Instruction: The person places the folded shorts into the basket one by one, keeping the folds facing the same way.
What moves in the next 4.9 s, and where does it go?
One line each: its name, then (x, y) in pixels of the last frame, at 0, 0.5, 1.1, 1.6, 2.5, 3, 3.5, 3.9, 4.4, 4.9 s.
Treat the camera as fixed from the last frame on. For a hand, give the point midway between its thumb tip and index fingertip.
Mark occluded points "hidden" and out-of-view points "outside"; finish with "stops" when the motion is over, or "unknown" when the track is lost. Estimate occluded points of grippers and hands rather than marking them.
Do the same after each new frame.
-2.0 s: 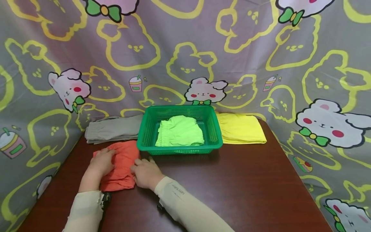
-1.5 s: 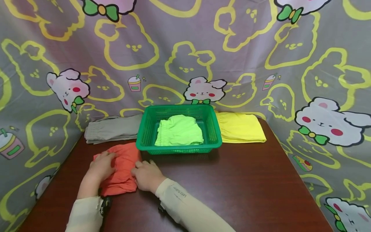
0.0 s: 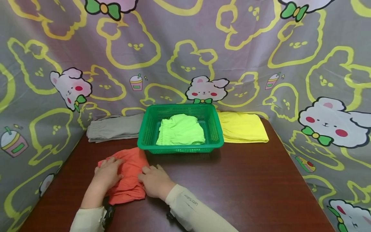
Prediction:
folded orange shorts: (123, 174) (126, 176) (129, 179) (134, 180) (145, 179) (151, 179) (157, 178) (162, 178) (168, 178) (172, 178)
left hand: (123, 169) (126, 172) (129, 174) (133, 175) (143, 173) (150, 172) (157, 171) (162, 171) (168, 170) (173, 170)
right hand: (141, 185) (144, 187) (148, 190) (152, 192) (161, 192) (168, 192) (175, 192) (181, 192) (188, 193) (192, 192)

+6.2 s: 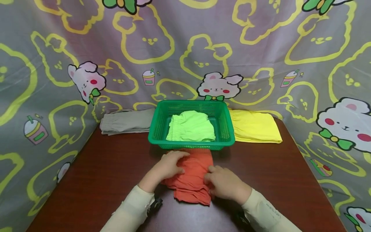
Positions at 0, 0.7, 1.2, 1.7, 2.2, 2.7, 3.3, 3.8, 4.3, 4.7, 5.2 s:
folded orange shorts: (188, 175) (189, 174) (190, 174) (190, 175) (192, 175) (194, 176) (194, 176) (196, 174) (196, 175) (193, 175) (193, 174)
left hand: (187, 163) (171, 159) (172, 160) (175, 162) (178, 165) (180, 167) (181, 168) (186, 165) (186, 162) (182, 160) (177, 157)
right hand: (209, 190) (210, 175) (213, 170) (212, 173) (212, 171) (212, 172) (212, 172) (212, 169) (210, 167) (209, 166) (208, 164)

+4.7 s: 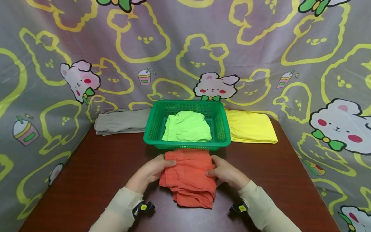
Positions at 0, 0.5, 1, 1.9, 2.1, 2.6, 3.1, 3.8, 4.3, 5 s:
folded orange shorts: (189, 176) (189, 175) (188, 176) (187, 168) (187, 164) (186, 154) (186, 145) (187, 136) (185, 128) (184, 121)
left hand: (178, 161) (174, 158) (171, 157) (169, 150) (169, 147) (169, 138) (168, 131) (171, 122) (169, 114) (169, 110)
right hand: (205, 167) (205, 165) (204, 166) (207, 158) (208, 153) (207, 144) (206, 136) (207, 128) (205, 120) (202, 114)

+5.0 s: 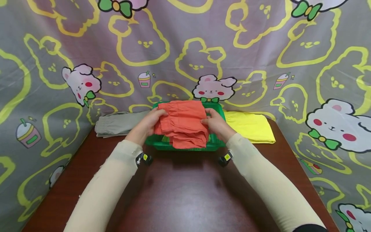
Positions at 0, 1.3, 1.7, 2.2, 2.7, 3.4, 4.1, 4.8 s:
left hand: (169, 111) (170, 109) (170, 111) (170, 114) (170, 118) (167, 122) stops
right hand: (201, 115) (201, 113) (203, 116) (203, 119) (205, 122) (205, 125) stops

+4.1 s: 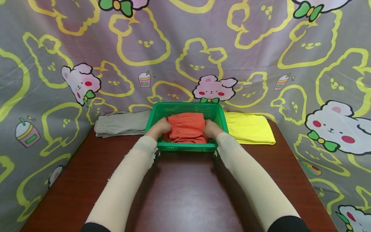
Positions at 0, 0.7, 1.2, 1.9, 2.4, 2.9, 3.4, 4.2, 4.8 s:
left hand: (168, 124) (167, 124) (168, 126) (168, 122) (170, 121) (175, 123) (184, 126) (198, 131) (213, 137)
right hand: (205, 127) (205, 128) (205, 127) (204, 127) (202, 127) (202, 128) (204, 129) (208, 128) (222, 125)

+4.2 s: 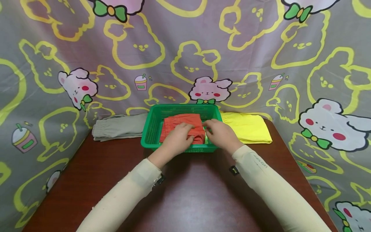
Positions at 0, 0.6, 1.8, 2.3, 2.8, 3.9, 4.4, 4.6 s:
folded yellow shorts: (245, 128) (245, 128) (245, 128) (245, 128) (244, 128) (245, 132) (246, 134) (246, 135)
left hand: (194, 132) (208, 138) (240, 161) (243, 163) (245, 165) (247, 155) (243, 148) (241, 147)
right hand: (204, 129) (218, 125) (242, 127) (248, 130) (250, 131) (251, 137) (252, 140) (253, 140)

